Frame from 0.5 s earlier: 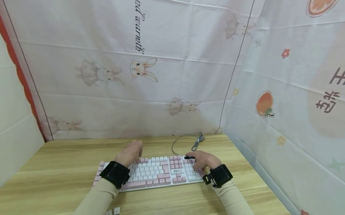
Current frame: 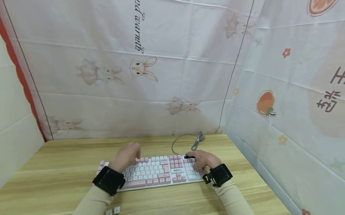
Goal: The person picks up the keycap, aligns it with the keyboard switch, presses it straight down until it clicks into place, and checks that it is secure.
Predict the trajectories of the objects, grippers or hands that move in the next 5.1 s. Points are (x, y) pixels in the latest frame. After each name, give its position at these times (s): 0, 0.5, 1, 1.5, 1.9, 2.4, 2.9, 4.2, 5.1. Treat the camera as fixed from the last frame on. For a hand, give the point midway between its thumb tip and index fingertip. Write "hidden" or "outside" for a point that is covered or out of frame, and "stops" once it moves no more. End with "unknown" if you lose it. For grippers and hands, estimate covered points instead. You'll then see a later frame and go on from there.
pink keycap: hidden outside outside outside outside outside hidden (131, 214) (134, 200)
left hand: (135, 161) (138, 170) (138, 178) (139, 188) (138, 194) (137, 204) outside outside (135, 201)

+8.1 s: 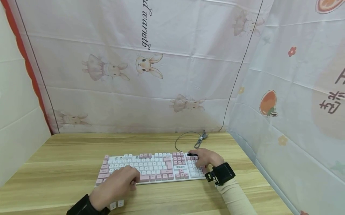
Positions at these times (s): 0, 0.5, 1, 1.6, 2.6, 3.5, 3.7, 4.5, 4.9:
pink keycap: (133, 183) (133, 178) (133, 173) (133, 168) (132, 163) (134, 159) (134, 157) (134, 155) hidden
left hand: (135, 186) (135, 181) (135, 176) (135, 172) (135, 165) (135, 162) (135, 161) (137, 158) (137, 156)

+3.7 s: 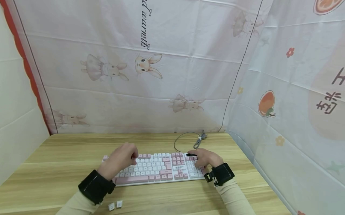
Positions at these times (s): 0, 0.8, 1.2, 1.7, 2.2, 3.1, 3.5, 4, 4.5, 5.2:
left hand: (134, 161) (136, 159) (136, 157) stops

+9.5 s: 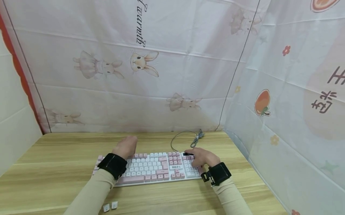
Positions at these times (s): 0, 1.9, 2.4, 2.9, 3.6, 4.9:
left hand: (130, 151) (129, 153) (131, 154) (130, 157) (131, 156) (136, 177)

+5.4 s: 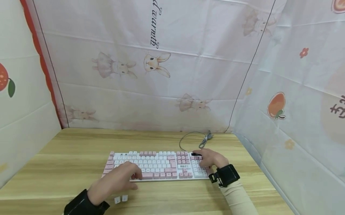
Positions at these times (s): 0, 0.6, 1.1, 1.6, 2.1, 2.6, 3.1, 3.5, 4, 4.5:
white keycap: (125, 198) (125, 198) (125, 198) (126, 196) (126, 195) (126, 195) (126, 194) (126, 192) (126, 189) (126, 186)
left hand: (138, 185) (129, 197) (126, 198) (126, 195) (127, 195) (127, 195) (127, 194) (127, 193) (127, 189) (126, 187)

